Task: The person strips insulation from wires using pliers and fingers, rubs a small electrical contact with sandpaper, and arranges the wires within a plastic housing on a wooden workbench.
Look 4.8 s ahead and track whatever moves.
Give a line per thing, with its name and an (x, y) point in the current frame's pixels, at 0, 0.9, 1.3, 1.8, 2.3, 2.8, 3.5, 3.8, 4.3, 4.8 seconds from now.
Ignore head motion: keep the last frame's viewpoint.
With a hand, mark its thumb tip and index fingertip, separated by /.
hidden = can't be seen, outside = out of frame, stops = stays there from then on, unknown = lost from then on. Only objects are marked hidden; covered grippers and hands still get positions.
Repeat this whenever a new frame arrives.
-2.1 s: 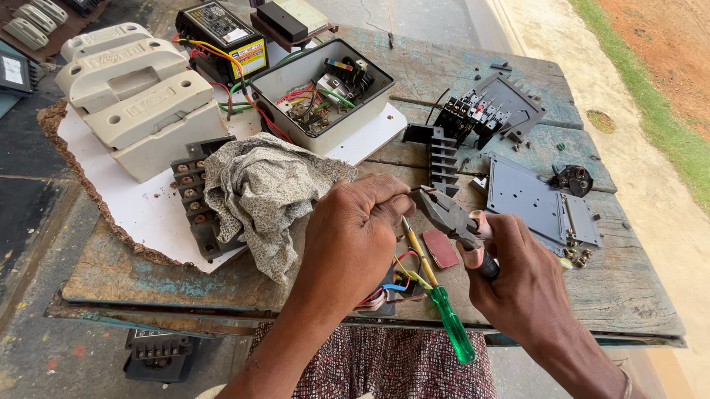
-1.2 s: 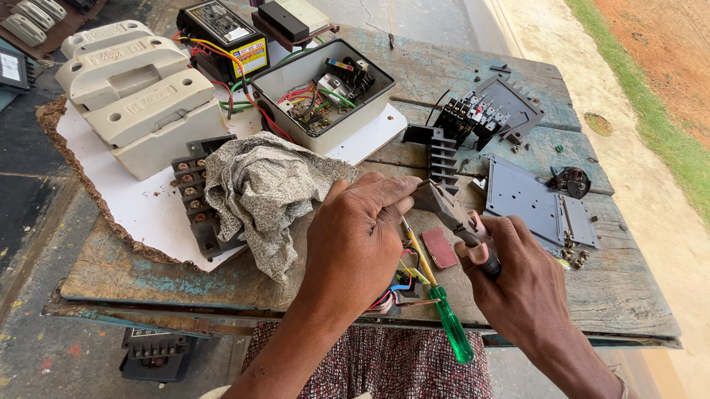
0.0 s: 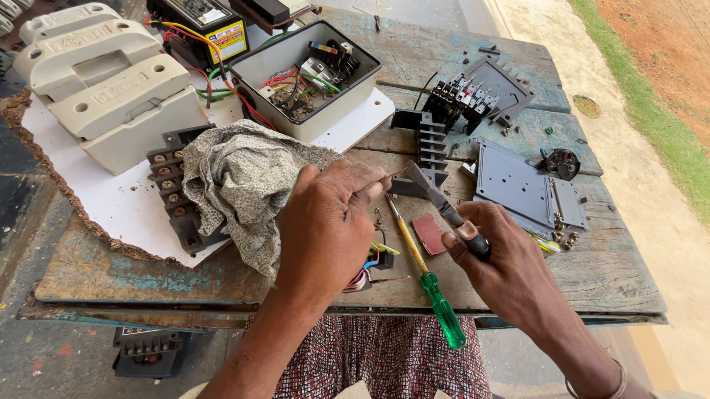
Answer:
pink-handled pliers: (453, 218) (472, 227) (496, 244) stops
reddish sandpaper piece: (429, 234) (429, 234) (429, 234) (427, 221) (421, 244) (389, 261) (414, 224) (382, 223) (378, 226) (382, 223)
black electrical component with coloured wires: (371, 264) (378, 238) (341, 210) (364, 245) (364, 250) (367, 248) (370, 242) stops
left hand: (372, 194)/(380, 183) (366, 239)/(375, 212) (366, 227)/(366, 208) (345, 225)/(359, 211) (347, 228)/(354, 222) (354, 223)/(357, 216) (353, 233)/(362, 219) (356, 228)/(361, 219) (354, 224)/(357, 219) (355, 226)/(360, 214)
right hand: (446, 235)/(458, 217) (464, 247)/(473, 225) (421, 244)/(430, 230) (436, 235)/(438, 231) (448, 212)/(430, 217) (392, 275)/(402, 227) (422, 218)/(415, 211) (385, 210)/(389, 193) (383, 201)/(394, 206) (388, 197)/(396, 208)

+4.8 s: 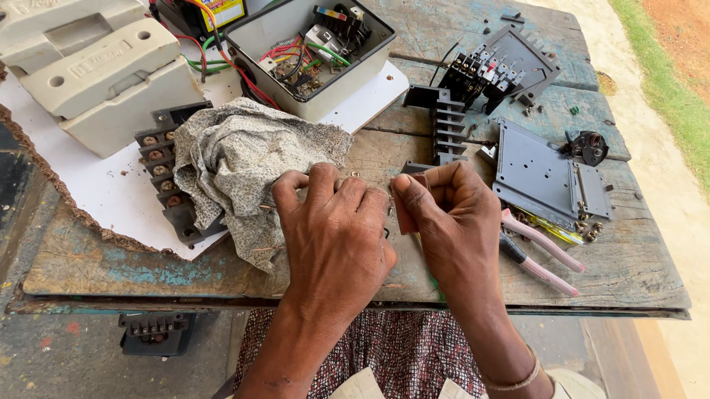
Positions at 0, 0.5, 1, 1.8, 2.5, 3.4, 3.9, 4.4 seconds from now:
reddish sandpaper piece: (404, 212) (414, 201) (423, 201) (412, 208) (422, 223) (428, 215) (429, 224) (429, 225)
black electrical component with coloured wires: (386, 233) (391, 234) (349, 191) (351, 194) (352, 195) (355, 200) (354, 196) (356, 193)
left hand: (368, 212)/(374, 199) (372, 217)/(378, 206) (372, 224)/(386, 206) (374, 221)/(390, 197) (380, 224)/(392, 197) (383, 223)/(397, 204) stops
right hand: (404, 181)/(413, 193) (417, 170)/(421, 184) (427, 171)/(427, 186) (416, 178)/(423, 192) (415, 196)/(428, 202) (425, 186)/(436, 194) (426, 194)/(440, 204) (429, 190)/(441, 202)

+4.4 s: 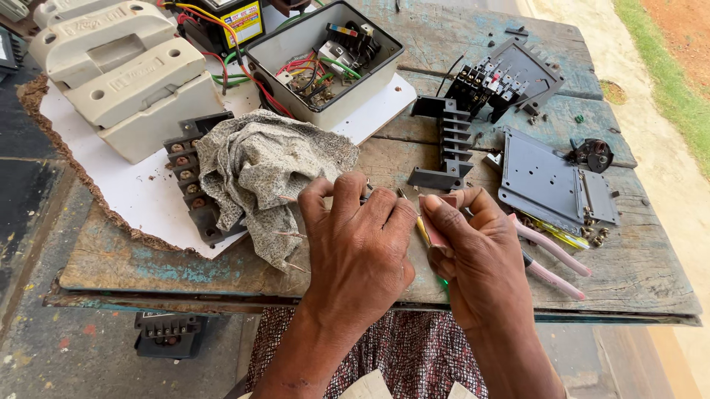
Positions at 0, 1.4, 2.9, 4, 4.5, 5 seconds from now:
reddish sandpaper piece: (435, 227) (423, 226) (417, 204) (428, 206) (438, 206) (432, 209)
black electrical component with coloured wires: (366, 198) (403, 281) (406, 291) (409, 288) (419, 276) (409, 249)
right hand: (436, 196)/(447, 207) (424, 200)/(443, 210) (415, 178)/(437, 191) (431, 178)/(442, 193) (439, 178)/(450, 193) (433, 178)/(443, 194)

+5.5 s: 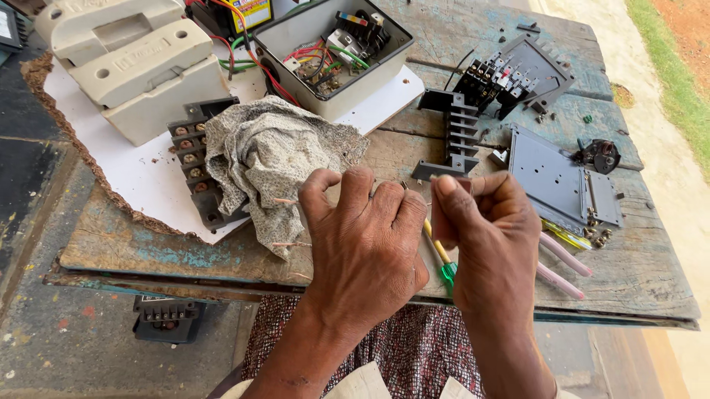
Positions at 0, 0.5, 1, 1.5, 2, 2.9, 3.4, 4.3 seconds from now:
reddish sandpaper piece: (444, 213) (444, 224) (447, 227) (458, 218) (454, 219) (450, 220) (467, 195) (455, 219)
black electrical component with coloured wires: (403, 228) (389, 214) (375, 200) (383, 204) (382, 204) (377, 204) (419, 259) (418, 292)
left hand: (403, 226)/(411, 210) (399, 225)/(415, 204) (404, 223)/(420, 199) (412, 232)/(428, 210) (411, 237)/(426, 207) (408, 224)/(424, 211) (404, 223)/(422, 204) (413, 218)/(421, 212)
right hand: (449, 181)/(456, 194) (449, 190)/(457, 205) (447, 196)/(458, 205) (463, 186)/(470, 200) (458, 190)/(466, 203) (452, 203)/(469, 211) (470, 183)/(480, 186) (446, 206)/(459, 206)

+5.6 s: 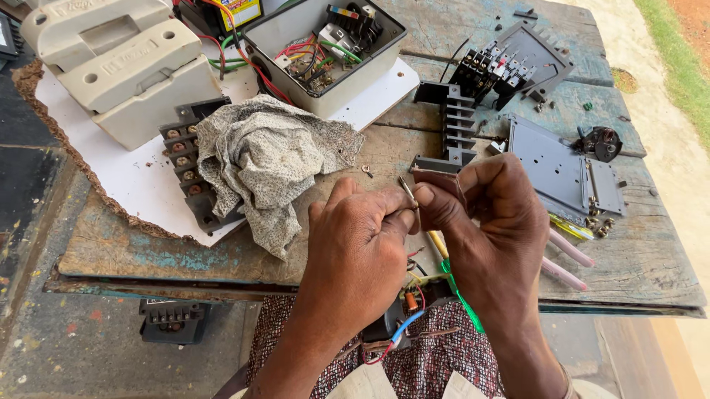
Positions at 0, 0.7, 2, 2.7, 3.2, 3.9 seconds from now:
black electrical component with coloured wires: (405, 307) (402, 300) (406, 298) (406, 289) (409, 285) (417, 277)
left hand: (409, 216)/(414, 211) (405, 213)/(409, 224) (402, 208)/(406, 200) (397, 211)/(404, 204) (402, 206)/(407, 208) (400, 205)/(406, 197)
right hand: (427, 196)/(457, 197) (434, 190)/(456, 194) (424, 183)/(446, 194) (424, 172)/(441, 185) (432, 166)/(447, 183) (430, 179)/(448, 195)

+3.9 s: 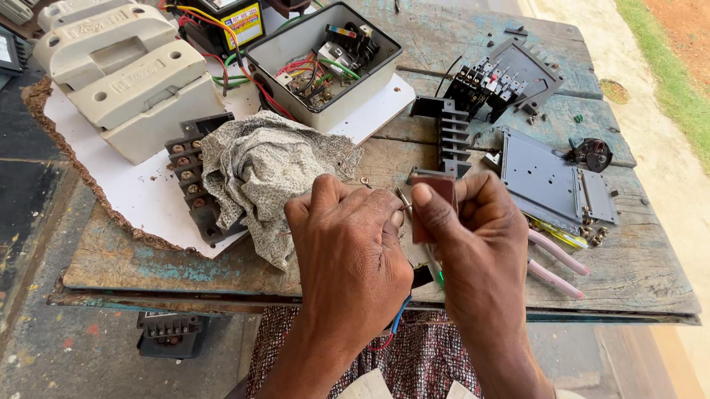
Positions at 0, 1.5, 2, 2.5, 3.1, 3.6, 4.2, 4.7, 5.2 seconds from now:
reddish sandpaper piece: (433, 207) (439, 185) (444, 191) (448, 201) (514, 176) (476, 194) (456, 210) (454, 219) (472, 207)
black electrical component with coloured wires: (410, 286) (417, 271) (415, 288) (419, 292) (422, 304) (413, 301) (417, 299) (420, 299) (410, 335)
left hand: (394, 216)/(399, 208) (386, 224)/(404, 210) (395, 223)/(408, 214) (400, 226)/(412, 211) (407, 225)/(418, 221) (403, 216)/(404, 217) (404, 221)/(407, 216) (407, 220)/(407, 217) (408, 238)/(413, 221)
right hand: (421, 191)/(439, 206) (425, 181)/(437, 180) (424, 186)/(447, 192) (424, 199)/(447, 203) (509, 168)/(509, 171) (465, 189)/(476, 183) (424, 202)/(435, 195) (423, 209)/(437, 206) (442, 200)/(453, 189)

